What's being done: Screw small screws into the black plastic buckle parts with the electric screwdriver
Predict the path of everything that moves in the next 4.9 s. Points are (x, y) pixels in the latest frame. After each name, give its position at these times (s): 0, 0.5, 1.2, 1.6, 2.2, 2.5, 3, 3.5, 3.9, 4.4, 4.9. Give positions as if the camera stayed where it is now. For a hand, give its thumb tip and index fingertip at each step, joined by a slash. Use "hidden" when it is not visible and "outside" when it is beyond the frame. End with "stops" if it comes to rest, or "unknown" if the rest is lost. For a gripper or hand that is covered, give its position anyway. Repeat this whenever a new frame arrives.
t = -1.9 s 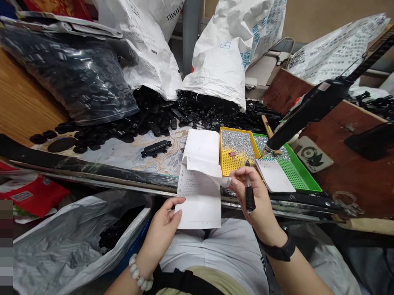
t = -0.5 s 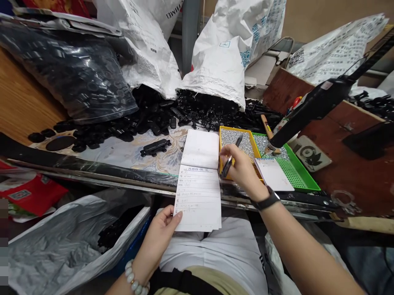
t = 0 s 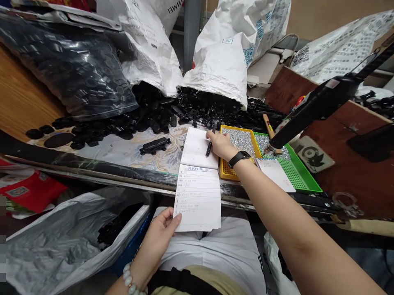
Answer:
black ballpoint pen: (211, 143) (207, 145) (206, 145) (204, 146) (209, 188) (209, 175) (201, 178) (212, 239) (213, 237) (207, 142) (203, 144)
left hand: (184, 214)/(184, 216) (183, 216)/(183, 218) (183, 217)/(182, 220) (182, 217)/(182, 219) (184, 214)/(184, 213) (187, 215)/(182, 215) (182, 217)/(175, 202) (168, 207)/(182, 209) (183, 216)/(179, 225) (185, 216)/(181, 217) (186, 217)/(181, 217)
right hand: (214, 142)/(207, 139) (211, 142)/(205, 140) (209, 145)/(201, 141) (207, 145)/(199, 142) (207, 189)/(197, 185) (202, 178)/(199, 161) (196, 184)/(194, 162) (209, 234)/(196, 230) (208, 219)/(199, 217) (211, 140)/(203, 135) (208, 141)/(199, 137)

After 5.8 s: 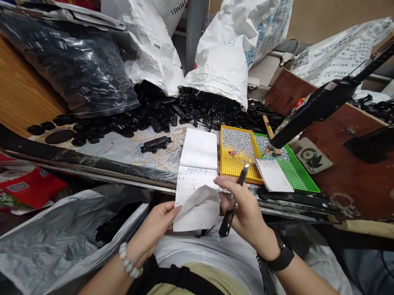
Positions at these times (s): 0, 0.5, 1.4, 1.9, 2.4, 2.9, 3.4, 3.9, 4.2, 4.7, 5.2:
black ballpoint pen: (234, 202) (231, 224) (226, 227) (225, 230) (227, 189) (210, 155) (203, 150) (206, 171) (203, 203) (239, 200) (223, 237)
left hand: (188, 207)/(191, 210) (181, 225)/(182, 228) (180, 224)/(181, 227) (180, 225)/(181, 227) (179, 225)/(181, 229) (181, 226)/(181, 228) (182, 224)/(180, 228) (181, 224)/(181, 227) (176, 205)/(166, 186) (182, 223)/(185, 211) (181, 238)/(182, 231)
right hand: (224, 199)/(216, 190) (220, 217)/(214, 210) (217, 220)/(210, 212) (216, 223)/(209, 216) (217, 185)/(209, 180) (215, 158)/(204, 150) (206, 149)/(200, 148) (206, 169)/(196, 167) (199, 202)/(192, 200) (229, 195)/(223, 186) (219, 229)/(206, 218)

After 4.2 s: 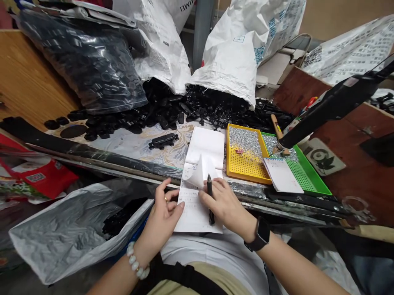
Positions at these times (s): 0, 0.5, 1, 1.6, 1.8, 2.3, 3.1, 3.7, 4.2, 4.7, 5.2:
white handwritten receipt book: (203, 179) (206, 178) (205, 179) (205, 180) (205, 178) (205, 177) (209, 164) (207, 178) stops
black ballpoint pen: (210, 199) (247, 198) (229, 233) (226, 229) (227, 228) (251, 215) (240, 209) (222, 246) (219, 241) (254, 197) (212, 239)
left hand: (183, 200)/(173, 181) (188, 218)/(191, 206) (187, 233)/(189, 226) (185, 236)/(187, 228) (185, 236)/(188, 228) (178, 227)/(187, 223) (186, 201)/(183, 197) (193, 218)/(198, 210) (188, 231)/(196, 222) (191, 226)/(190, 232) (191, 223)/(195, 216)
right hand: (205, 198)/(199, 196) (236, 192)/(232, 183) (225, 225)/(213, 214) (223, 222)/(211, 212) (224, 222)/(211, 212) (240, 207)/(237, 196) (233, 202)/(228, 192) (209, 243)/(206, 228) (206, 240)/(204, 224) (242, 192)/(238, 184) (198, 237)/(195, 225)

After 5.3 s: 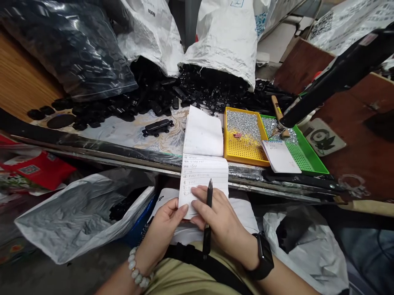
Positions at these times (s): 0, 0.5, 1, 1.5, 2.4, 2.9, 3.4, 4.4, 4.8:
white handwritten receipt book: (204, 163) (204, 163) (206, 164) (206, 163) (204, 166) (202, 147) stops
black ballpoint pen: (208, 218) (216, 213) (261, 139) (260, 151) (229, 143) (205, 169) (205, 168) (217, 174) (223, 174)
left hand: (188, 205)/(193, 199) (187, 204)/(192, 201) (189, 206)/(190, 210) (191, 205)/(193, 207) (190, 206)/(191, 209) (195, 130)/(193, 122) (195, 134)/(196, 136) (193, 140)/(192, 140) (191, 137)/(189, 139)
right hand: (196, 215)/(193, 204) (209, 205)/(201, 204) (249, 129)/(246, 128) (247, 143)/(247, 134) (223, 141)/(220, 135) (205, 163)/(196, 157) (202, 163)/(196, 158) (218, 170)/(206, 164) (223, 167)/(215, 158)

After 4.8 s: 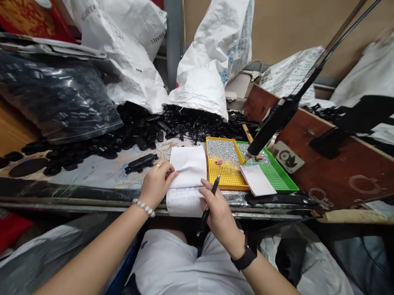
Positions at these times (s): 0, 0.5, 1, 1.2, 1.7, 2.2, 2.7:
white handwritten receipt book: (187, 181) (192, 182) (191, 182) (191, 182) (190, 181) (188, 180) (189, 194)
black ballpoint pen: (208, 206) (223, 177) (220, 154) (212, 157) (214, 159) (225, 216) (216, 250)
left hand: (175, 172)/(173, 174) (173, 181)/(174, 184) (173, 185)/(174, 187) (172, 184)/(174, 185) (173, 185)/(170, 175) (167, 194)/(166, 177) (165, 185)/(172, 184)
right hand: (208, 199)/(198, 191) (214, 168)/(214, 161) (210, 150)/(213, 142) (207, 153)/(206, 145) (208, 155)/(205, 149) (212, 207)/(206, 207) (218, 249)/(205, 246)

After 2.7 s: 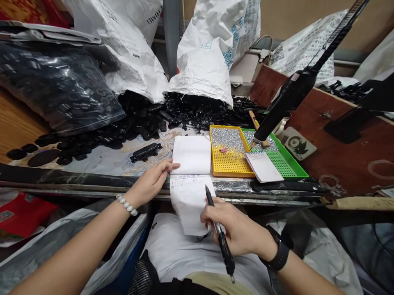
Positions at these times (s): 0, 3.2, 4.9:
white handwritten receipt book: (192, 180) hidden (192, 136)
black ballpoint pen: (220, 232) (222, 225) (218, 155)
right hand: (221, 231)/(209, 229) (218, 220)/(212, 216) (208, 156)/(204, 143)

